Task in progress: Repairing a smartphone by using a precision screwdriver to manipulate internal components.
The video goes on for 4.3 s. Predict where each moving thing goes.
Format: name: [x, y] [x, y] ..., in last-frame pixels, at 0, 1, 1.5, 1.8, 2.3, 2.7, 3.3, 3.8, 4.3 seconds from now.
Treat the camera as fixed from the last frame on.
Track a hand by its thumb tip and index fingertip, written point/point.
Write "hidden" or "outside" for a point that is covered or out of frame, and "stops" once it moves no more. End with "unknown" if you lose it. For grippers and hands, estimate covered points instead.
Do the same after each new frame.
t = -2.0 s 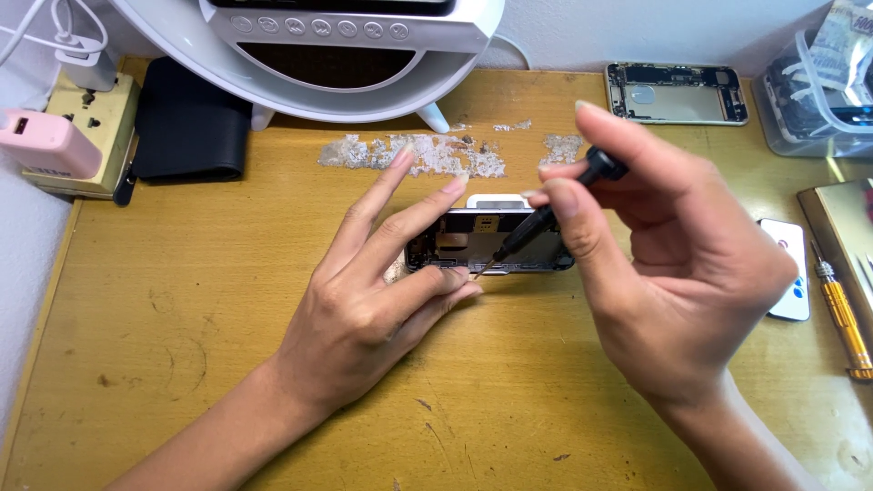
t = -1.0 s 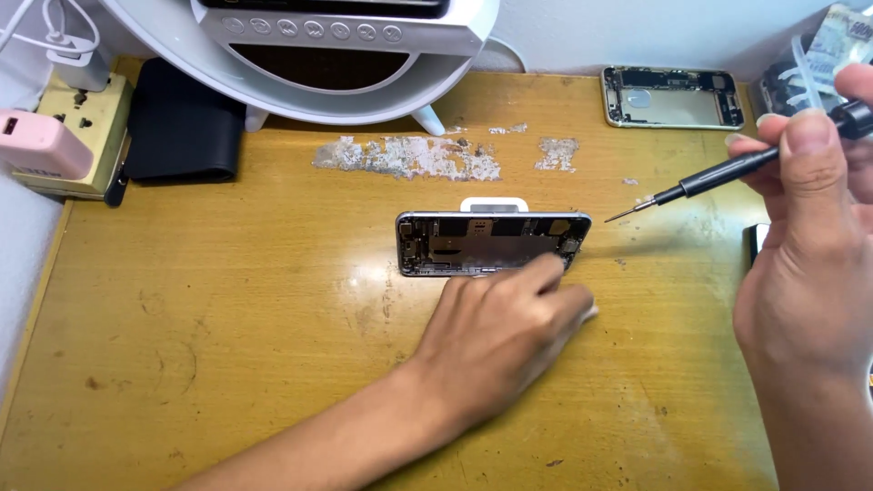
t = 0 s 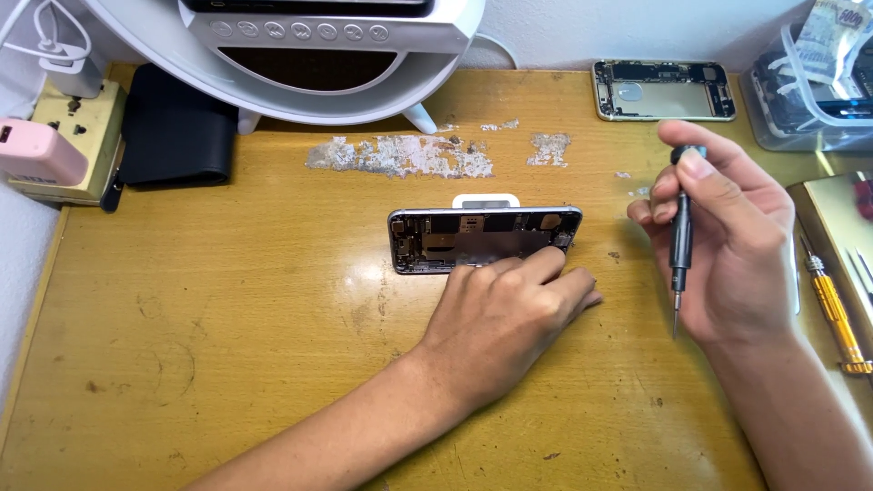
black precision screwdriver: [681, 235] [717, 216] [728, 215] [725, 218] stops
left hand: [599, 300]/[555, 299] [581, 293]/[544, 300] [613, 304]/[579, 284] [609, 326]/[574, 298] [594, 317]/[559, 304] [576, 305]/[563, 283] [586, 291]/[571, 289] [582, 298]/[558, 288] [576, 275]/[570, 289]
right hand: [682, 162]/[665, 128] [741, 134]/[731, 100] [750, 133]/[742, 98] [747, 133]/[738, 100] stops

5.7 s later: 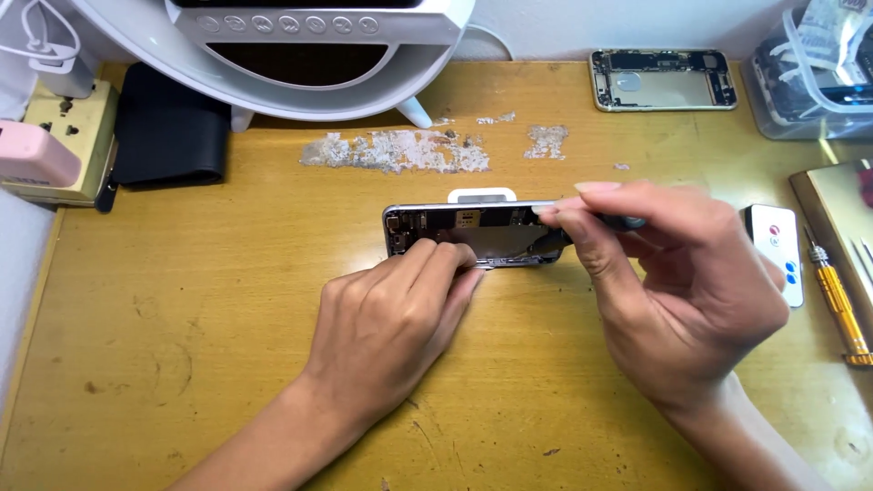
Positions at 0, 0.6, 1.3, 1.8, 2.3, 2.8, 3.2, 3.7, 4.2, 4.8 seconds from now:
black precision screwdriver: [562, 237] [604, 222] [645, 211] [535, 204] [471, 215] [471, 216] [454, 209] [449, 208] [451, 214] [459, 206]
small metal bracket: hidden [521, 293] [487, 334] [460, 367] stops
left hand: [472, 264]/[457, 271] [502, 286]/[479, 293] [523, 307]/[499, 315] [472, 386]/[443, 372] [403, 262]/[386, 204] [395, 244]/[385, 214] [396, 240]/[384, 215] [395, 240]/[382, 216] [398, 241]/[383, 219] [403, 246]/[385, 213]
right hand: [566, 213]/[606, 189] [624, 175]/[673, 160] [681, 153]/[724, 134] [531, 155]/[579, 112] [456, 169]/[478, 130] [454, 167]/[481, 127] [438, 156]/[438, 119] [448, 172]/[428, 124] [426, 177]/[434, 122] [444, 165]/[453, 103]

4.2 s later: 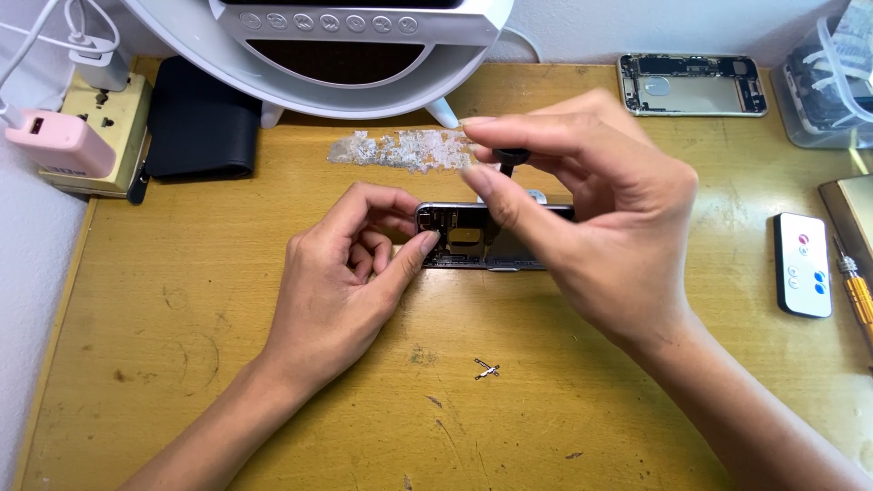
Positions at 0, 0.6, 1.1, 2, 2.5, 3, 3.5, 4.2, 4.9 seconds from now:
black precision screwdriver: [494, 214] [501, 206] [507, 201] [495, 201] [484, 206] [483, 209] [483, 210] [480, 211] [454, 168]
left hand: [431, 240]/[417, 218] [437, 245]/[420, 212] [466, 279]/[457, 266] [451, 266]/[445, 265] [422, 236]/[414, 209] [424, 233]/[421, 229] stops
right hand: [470, 177]/[481, 122] [487, 165]/[502, 104] [498, 156]/[522, 85] [484, 164]/[507, 106] [474, 172]/[495, 120] [477, 174]/[493, 124] [474, 174]/[494, 124] [472, 173]/[488, 131] [427, 176]/[419, 134]

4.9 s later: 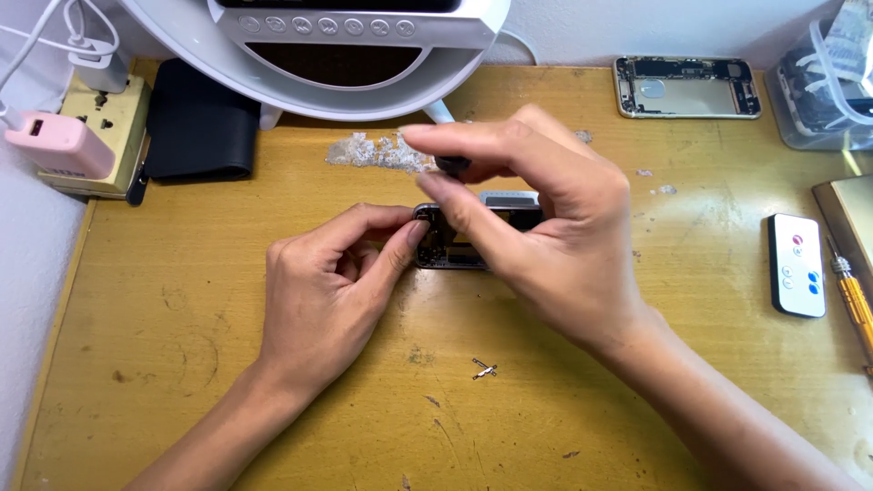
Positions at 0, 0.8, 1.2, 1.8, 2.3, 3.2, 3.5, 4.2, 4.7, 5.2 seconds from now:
black precision screwdriver: [450, 169] [453, 165] [468, 194] [463, 205] [481, 226] [499, 251] [500, 242] [478, 190] [465, 205] [464, 205]
opened smartphone with exposed logic board: [491, 237] [495, 238] [498, 239] [514, 286] [514, 286] [514, 286] [514, 286] [514, 286] [514, 286] [489, 237]
left hand: [419, 229]/[417, 233] [421, 233]/[418, 231] [425, 241]/[413, 216] [405, 241]/[401, 238] [425, 268]/[416, 250] [470, 321]/[456, 295] [468, 318]/[458, 318] [408, 247]/[400, 247] [406, 246]/[388, 230] [417, 247]/[402, 221]
right hand: [424, 177]/[415, 137] [432, 179]/[424, 121] [463, 162]/[466, 90] [459, 173]/[454, 110] [477, 203]/[468, 147] [508, 225]/[504, 165] [510, 213]/[516, 145] [476, 168]/[486, 92] [463, 177]/[462, 111] [459, 176]/[462, 110]

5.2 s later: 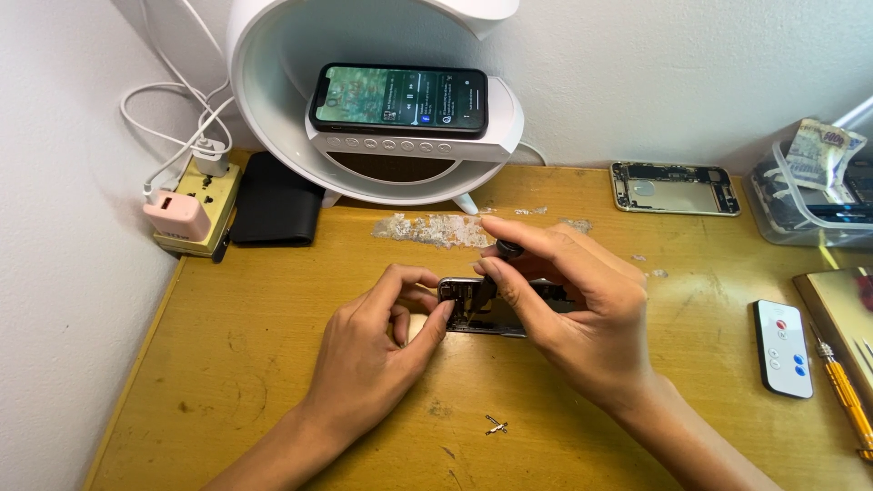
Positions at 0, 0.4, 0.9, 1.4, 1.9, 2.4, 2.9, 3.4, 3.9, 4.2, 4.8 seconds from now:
black precision screwdriver: [487, 285] [487, 285] [485, 286] [484, 285] [510, 260] [490, 285] [488, 286] [474, 275] [485, 288] [502, 271] [521, 255]
left hand: [448, 312]/[438, 291] [448, 311]/[440, 292] [448, 311]/[440, 292] [449, 311]/[439, 292] [466, 330]/[458, 319] [436, 311]/[431, 306] [445, 316]/[442, 292] [446, 312]/[442, 291] [446, 314]/[442, 290] [467, 334]/[454, 308] [492, 360]/[474, 357]
right hand: [484, 264]/[489, 222] [485, 265]/[487, 226] [484, 267]/[486, 223] [481, 268]/[485, 218] [511, 241]/[529, 189] [488, 265]/[493, 222] [488, 263]/[493, 223] [467, 279]/[461, 240] [482, 267]/[487, 224] [500, 254]/[515, 201] [524, 228]/[542, 179]

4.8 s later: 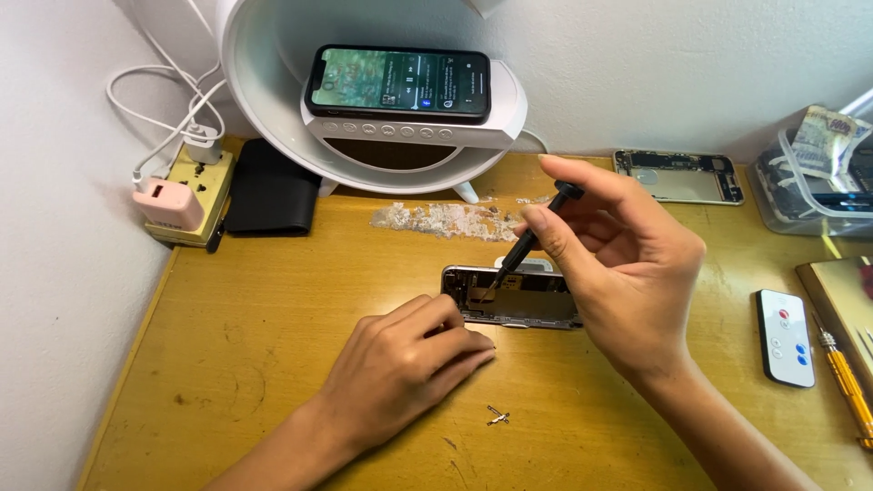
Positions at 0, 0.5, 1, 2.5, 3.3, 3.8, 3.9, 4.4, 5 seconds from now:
black precision screwdriver: [524, 244] [528, 243] [626, 184] outside [803, 309] [803, 276] [794, 275] [590, 282] [526, 280]
opened smartphone with exposed logic board: [514, 297] [514, 297] [519, 298] [504, 278] [542, 283] [551, 285] [548, 284] [534, 288] [536, 287]
left hand: [493, 352]/[474, 349] [497, 352]/[475, 350] [453, 295]/[456, 279] [472, 302]/[466, 241] [503, 316]/[503, 241] [518, 325]/[508, 241] [515, 325]/[501, 242] [501, 330]/[492, 242] [480, 324]/[483, 244]
right hand: [526, 217]/[545, 166] [531, 213]/[551, 163] [628, 171]/[589, 171] [766, 254]/[798, 212] [731, 279]/[749, 228] [791, 281]/[840, 186] [787, 266]/[866, 183] [550, 275]/[631, 232] [488, 287]/[532, 238]

